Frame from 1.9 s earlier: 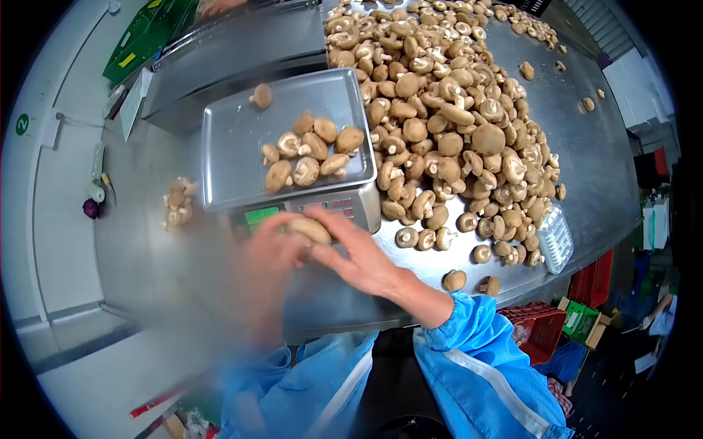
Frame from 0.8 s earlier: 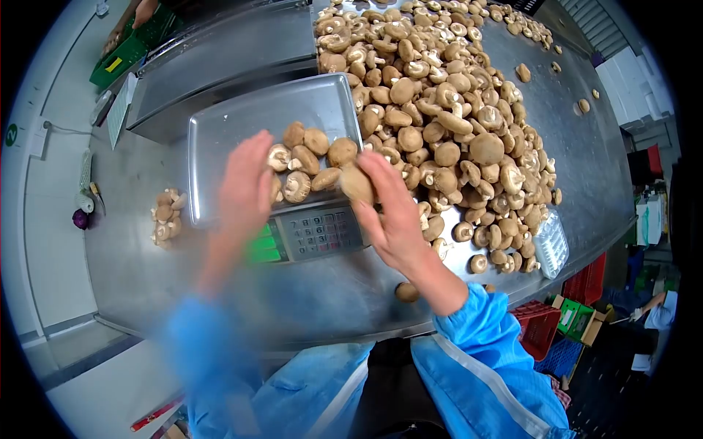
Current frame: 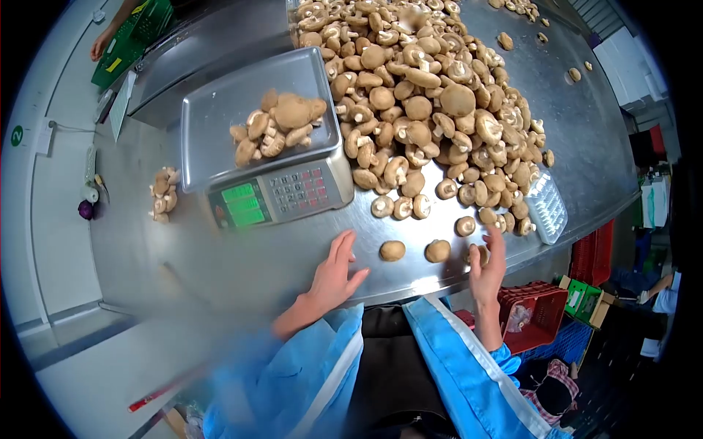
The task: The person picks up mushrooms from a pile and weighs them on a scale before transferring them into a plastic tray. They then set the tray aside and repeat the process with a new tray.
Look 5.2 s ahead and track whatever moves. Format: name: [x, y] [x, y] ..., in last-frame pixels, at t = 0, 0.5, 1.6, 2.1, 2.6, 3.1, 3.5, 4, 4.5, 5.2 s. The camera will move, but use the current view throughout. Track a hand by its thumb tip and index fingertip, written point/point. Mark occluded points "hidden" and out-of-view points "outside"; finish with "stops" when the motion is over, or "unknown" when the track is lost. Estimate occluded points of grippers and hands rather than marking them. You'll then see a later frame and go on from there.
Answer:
clear plastic mushroom tray: hidden hidden hidden hidden [565, 222] [501, 318] [492, 277] [496, 210] [490, 194] [430, 173]
left hand: [365, 272]/[355, 236] [430, 263]/[439, 231] [465, 240]/[461, 213] unknown
right hand: [474, 249]/[489, 227] [456, 262]/[481, 233] [534, 217]/[554, 189] unknown

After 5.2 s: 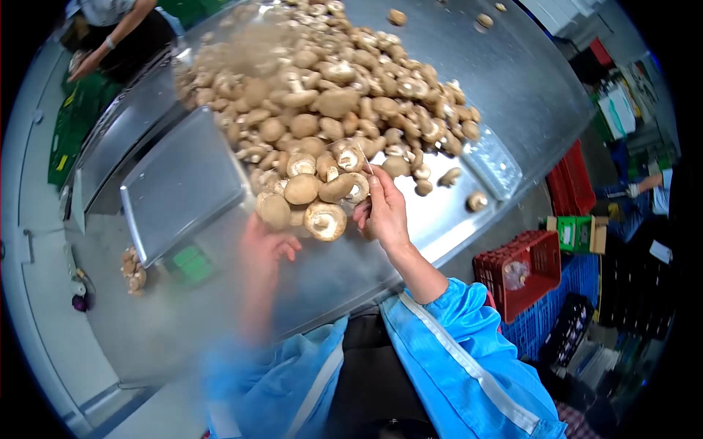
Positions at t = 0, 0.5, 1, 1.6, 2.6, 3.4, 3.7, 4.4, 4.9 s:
clear plastic mushroom tray: [316, 189] [196, 185] [183, 190] [183, 190] [183, 190] hidden hidden hidden hidden
clear plastic mushroom tray: hidden hidden hidden hidden hidden hidden hidden [439, 249] [351, 287]
shiitake mushroom: [274, 210] [176, 202] [162, 226] [145, 258] [321, 269] hidden hidden hidden hidden
left hand: [280, 231]/[276, 206] [177, 218]/[177, 204] [137, 233]/[134, 223] [151, 252]/[139, 236] [315, 271]/[317, 258] [374, 228]/[355, 201] [382, 231]/[357, 203] [382, 244]/[371, 203] [315, 295]/[316, 290]
right hand: [374, 177]/[362, 167] [238, 165]/[239, 149] [233, 200]/[226, 171] [218, 225]/[198, 190] [330, 278]/[325, 251] [489, 184]/[506, 154] [482, 182]/[500, 155] [447, 262]/[417, 264] [391, 289]/[383, 281]

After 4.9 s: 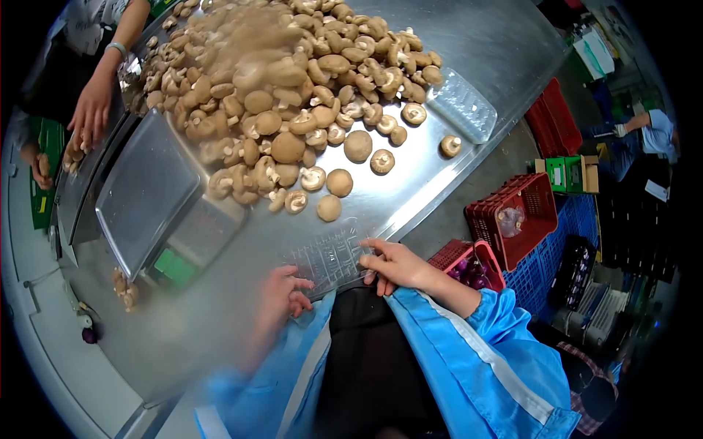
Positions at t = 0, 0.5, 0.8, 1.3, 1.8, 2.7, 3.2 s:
clear plastic mushroom tray: [327, 259] [329, 249] [306, 177] [310, 169] [316, 190] [153, 195] [149, 195]
left hand: [292, 274]/[295, 268] [304, 269]/[306, 255] [275, 185]/[278, 181] [289, 198]/[289, 185] [287, 219]/[277, 201] [141, 244]/[134, 225] [114, 236]/[104, 222]
right hand: [367, 255]/[361, 247] [377, 248]/[366, 236] [346, 159]/[337, 158] [358, 168]/[351, 156] [365, 190]/[356, 175] [183, 178]/[179, 152] [178, 183]/[162, 154]

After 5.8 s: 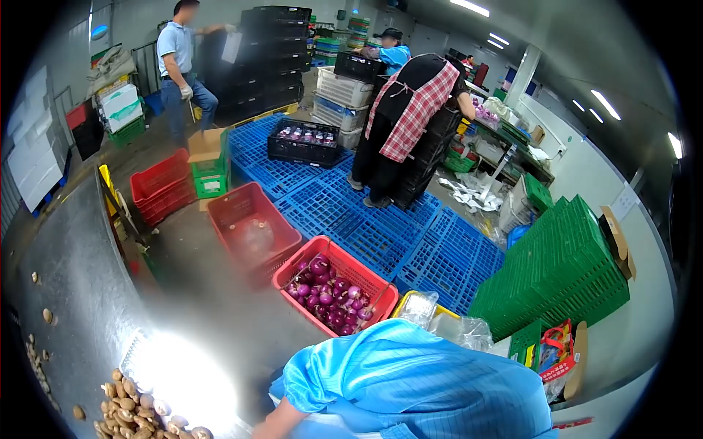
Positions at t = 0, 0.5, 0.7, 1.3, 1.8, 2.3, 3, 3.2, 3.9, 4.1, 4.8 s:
clear plastic mushroom tray: hidden hidden hidden hidden [141, 363] [136, 368] [223, 428] [218, 431] outside outside hidden

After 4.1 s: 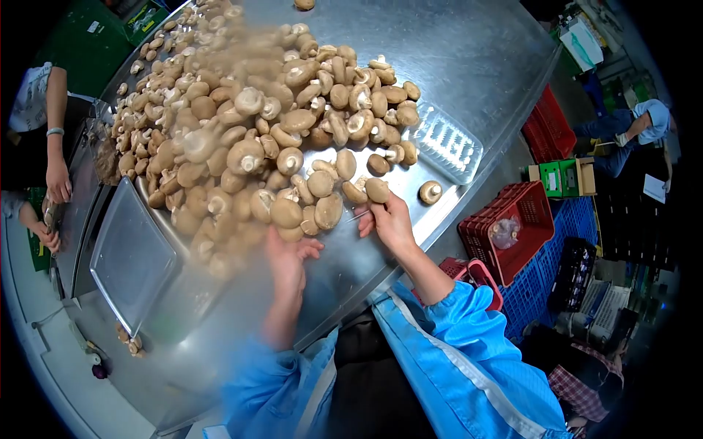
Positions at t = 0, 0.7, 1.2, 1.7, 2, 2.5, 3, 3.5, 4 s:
clear plastic mushroom tray: [319, 203] [172, 249] [138, 259] stops
shiitake mushroom: [263, 205] [131, 259] [111, 269] [117, 268] [109, 280] [199, 323] [281, 189] hidden hidden
left hand: [295, 229]/[291, 219] [161, 293]/[156, 275] [140, 296]/[135, 282] [109, 265]/[108, 260] [101, 284]/[101, 277] [193, 331]/[186, 314] [240, 322]/[213, 305] [239, 287]/[212, 267] [299, 255]/[252, 210]
right hand: [368, 199]/[360, 195] [210, 244]/[213, 227] [163, 251]/[157, 234] [166, 249]/[155, 234] [187, 250]/[179, 240] [203, 323]/[200, 316] [292, 216]/[275, 184] [197, 248]/[183, 232] [257, 225]/[258, 203]

